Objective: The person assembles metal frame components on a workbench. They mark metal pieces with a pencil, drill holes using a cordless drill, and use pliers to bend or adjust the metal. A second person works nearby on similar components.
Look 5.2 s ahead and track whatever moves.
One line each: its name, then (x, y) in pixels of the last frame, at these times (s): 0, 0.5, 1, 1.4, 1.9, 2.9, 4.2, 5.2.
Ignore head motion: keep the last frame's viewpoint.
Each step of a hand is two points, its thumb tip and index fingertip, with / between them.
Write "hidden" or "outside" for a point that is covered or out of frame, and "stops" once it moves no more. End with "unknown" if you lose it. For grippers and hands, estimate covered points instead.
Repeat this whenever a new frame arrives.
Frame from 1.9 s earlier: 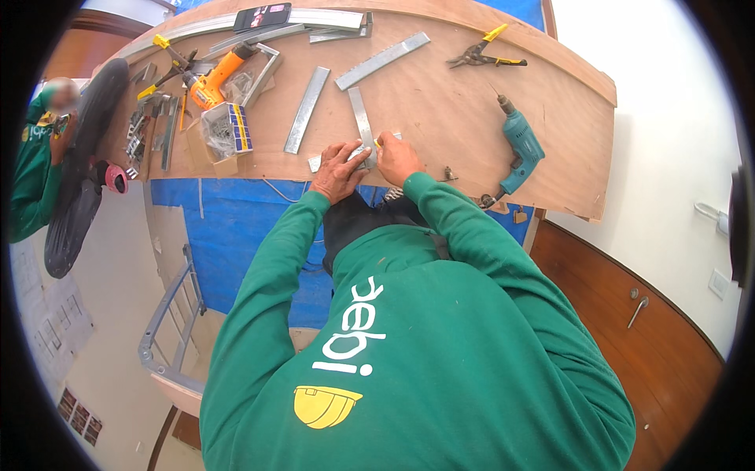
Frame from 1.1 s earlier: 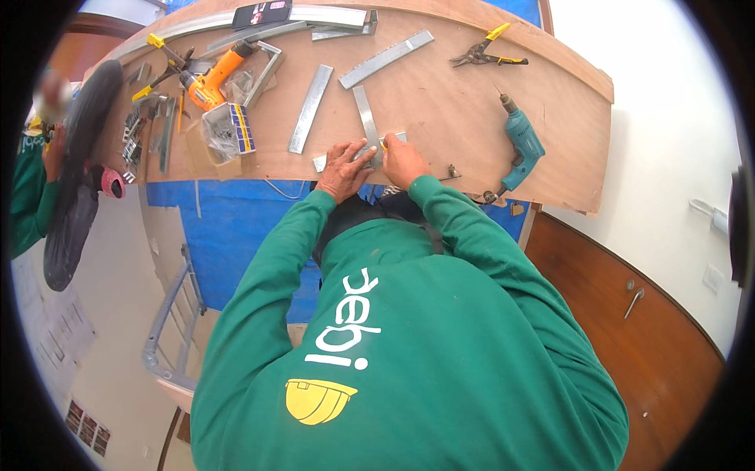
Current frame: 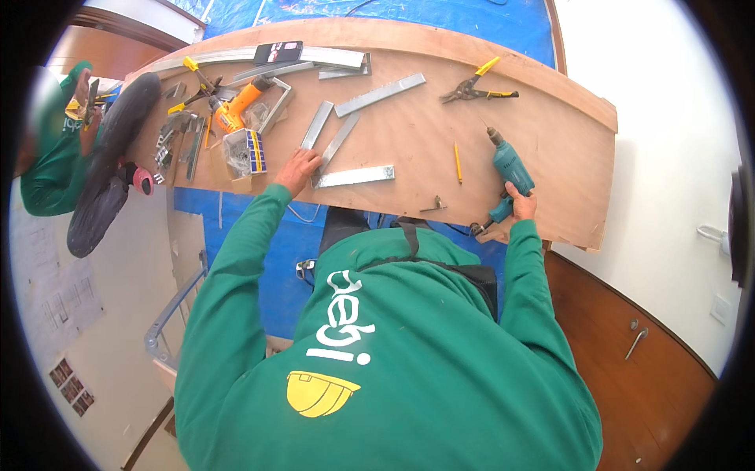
teal electric drill: (512, 172) (522, 169) (432, 185) (367, 195) (369, 195) (366, 196) (360, 192) (349, 202)
flat galvanized metal strip: (355, 177) (360, 184) (363, 194) (366, 199) (373, 198) (372, 197) (374, 199) (379, 196)
left hand: (310, 168)/(325, 158) (357, 197)/(354, 179) (352, 213)/(340, 199) (355, 224)/(348, 207) (362, 204)/(358, 210) (361, 202)/(359, 212) (361, 203)/(358, 214) (371, 200)/(363, 208)
right hand: (508, 182)/(516, 184) (519, 179)/(515, 170) (462, 206)/(466, 175) (416, 208)/(414, 176) (417, 209)/(415, 177) (414, 210)/(412, 177) (411, 207)/(406, 174) (408, 214)/(390, 182)

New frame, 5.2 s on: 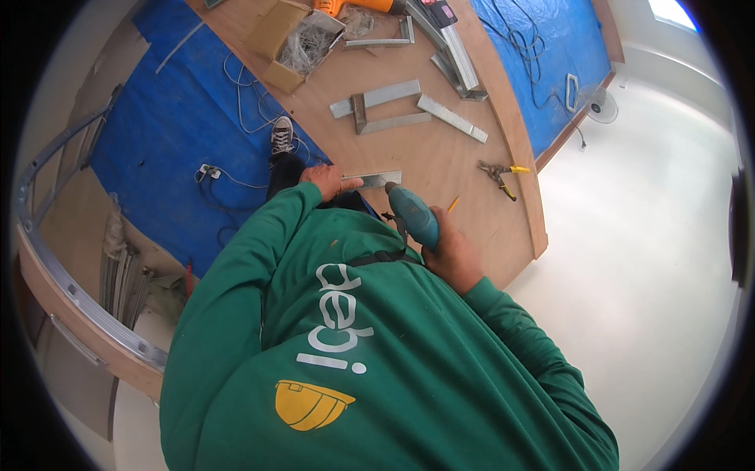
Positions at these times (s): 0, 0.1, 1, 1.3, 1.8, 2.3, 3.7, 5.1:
teal electric drill: (413, 215) (411, 215) (424, 211) (428, 208) (436, 206) (437, 206) (440, 200) (492, 246)
flat galvanized metal strip: (365, 181) (364, 180) (365, 181) (365, 180) (366, 180) (365, 181) (364, 181) (371, 157)
left hand: (362, 183)/(336, 176) (362, 184)/(337, 176) (361, 185)/(335, 177) (362, 184)/(334, 178) (361, 185)/(334, 179) (358, 186)/(335, 176) (360, 186)/(333, 178) (341, 178)/(322, 170)
right hand: (427, 245)/(431, 210) (425, 247)/(429, 211) (425, 248)/(429, 212) (425, 248)/(430, 213) (427, 248)/(431, 213) (427, 248)/(431, 212) (427, 248)/(434, 210) (460, 241)/(455, 231)

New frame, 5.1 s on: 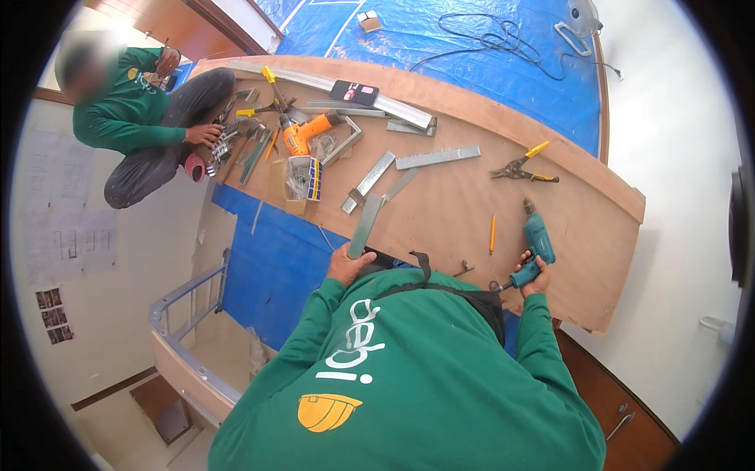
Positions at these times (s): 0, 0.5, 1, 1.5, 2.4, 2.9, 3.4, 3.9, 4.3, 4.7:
yellow pencil: (492, 233) (492, 233) (492, 233) (492, 233) (492, 233) (492, 233) (492, 233) (497, 231) (471, 224) (437, 209)
steel try square: (394, 190) (394, 190) (394, 190) (394, 190) (394, 190) (394, 201) (431, 198) (428, 222) (432, 219) (435, 211)
flat galvanized metal strip: (365, 227) (340, 207) (331, 176) (251, 182) (260, 165) stops
left hand: (374, 253)/(363, 254) (345, 235)/(337, 227) (328, 201)/(318, 188) (259, 195)/(245, 192) (275, 173)/(271, 165) (368, 217)/(384, 203) (403, 228)/(413, 206) (401, 241)/(407, 229) (390, 206)/(382, 187) (370, 191)/(368, 182)
right hand: (538, 256)/(531, 250) (532, 265)/(530, 263) (526, 278)/(528, 285) (478, 319)/(483, 324) (463, 278)/(469, 276) (457, 229)/(463, 235) (422, 208)/(427, 226) (496, 236)/(508, 238) (462, 227)/(470, 232) (423, 219)/(439, 224)

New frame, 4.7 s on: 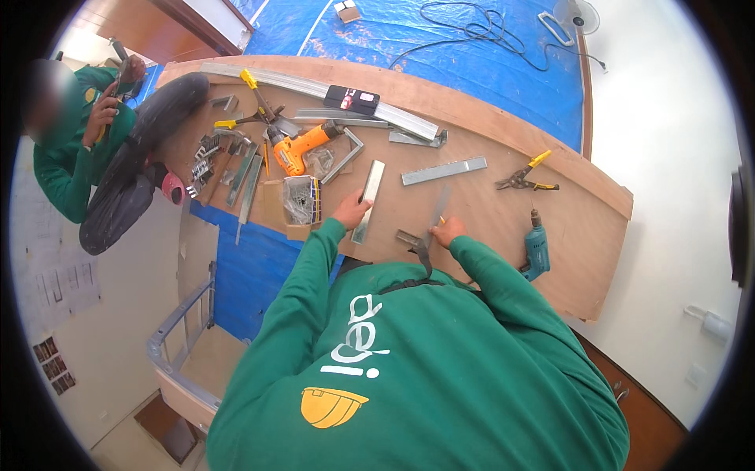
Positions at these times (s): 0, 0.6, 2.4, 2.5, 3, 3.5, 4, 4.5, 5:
yellow pencil: (442, 220) hidden (475, 279) (481, 266) (477, 241) (470, 264) (415, 232) stops
steel try square: (435, 218) (444, 224) (463, 254) (466, 240) (459, 213) (458, 233) (396, 215) (396, 207) (390, 202)
flat galvanized metal strip: (368, 201) (372, 212) (375, 214) (368, 208) (368, 208) (376, 213) (385, 227) stops
left hand: (370, 204)/(366, 194) (379, 219)/(387, 204) (380, 225)/(387, 205) (358, 203)/(359, 186) (386, 254)/(397, 237) (378, 226)/(382, 204) (395, 247)/(391, 217) (393, 244)/(397, 221) (392, 242)/(397, 222)
right hand: (426, 228)/(441, 231) (423, 235)/(429, 253) (462, 275)/(465, 273) (468, 265)/(469, 262) (463, 237)/(461, 239) (458, 260)/(455, 260) (406, 236)/(406, 239) (406, 231)/(407, 234) (404, 230)/(405, 233)

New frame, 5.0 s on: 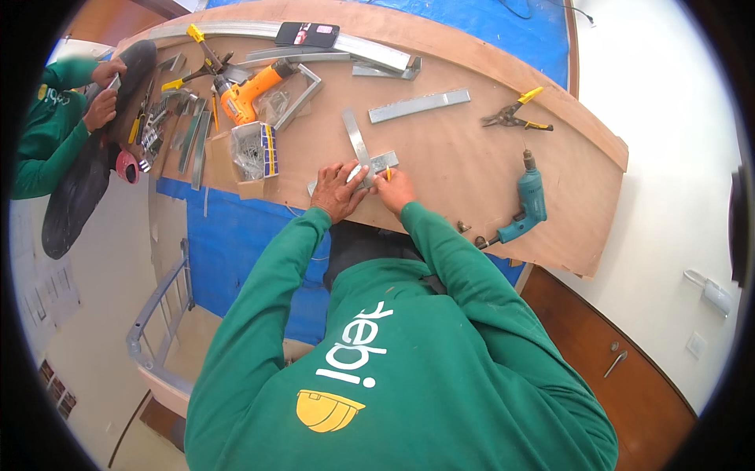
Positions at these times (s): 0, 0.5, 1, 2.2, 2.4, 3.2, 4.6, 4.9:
yellow pencil: (388, 173) (380, 164) (384, 164) (375, 166) (385, 167) (424, 168) (467, 152) (467, 152)
steel try square: (360, 146) (362, 148) (362, 149) (360, 151) (361, 150) (357, 153) (343, 124) (343, 124)
flat galvanized metal strip: (354, 173) (353, 174) (353, 174) (353, 172) (354, 173) (354, 172) (362, 194) (367, 194)
left hand: (364, 192)/(368, 167) (366, 191)/(370, 167) (366, 192)/(369, 166) (364, 192)/(368, 167) (364, 193)/(369, 169) (364, 196)/(363, 177) (355, 203)/(354, 184) (359, 204)/(361, 185)
right hand: (377, 177)/(379, 180) (388, 170)/(385, 160) (389, 169)/(387, 159) (380, 171)/(378, 163) (385, 184)/(385, 178) (429, 176)/(432, 172) (517, 210)/(516, 203) (522, 219)/(530, 212)

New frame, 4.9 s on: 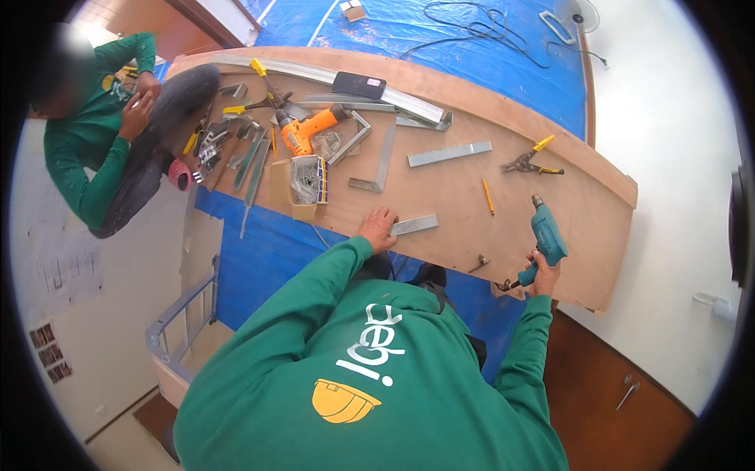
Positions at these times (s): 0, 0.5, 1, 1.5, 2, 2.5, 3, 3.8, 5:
teal electric drill: (547, 238) (534, 258) (501, 240) (428, 197) (444, 215) (456, 236) (446, 234) (444, 234) (417, 229)
left hand: (392, 238)/(395, 222) (401, 241)/(404, 222) (398, 243)/(400, 223) (401, 245)/(405, 223) (396, 241)/(396, 219) (397, 241)/(394, 222) (406, 237)/(400, 220) (406, 236)/(402, 219) (415, 236)/(412, 219)
right hand: (535, 252)/(542, 247) (529, 278)/(543, 268) (493, 267)/(501, 257) (441, 235)/(446, 220) (456, 239)/(463, 212) (472, 256)/(476, 227) (470, 258)/(476, 233) (469, 256)/(475, 232) (463, 247)/(457, 219)

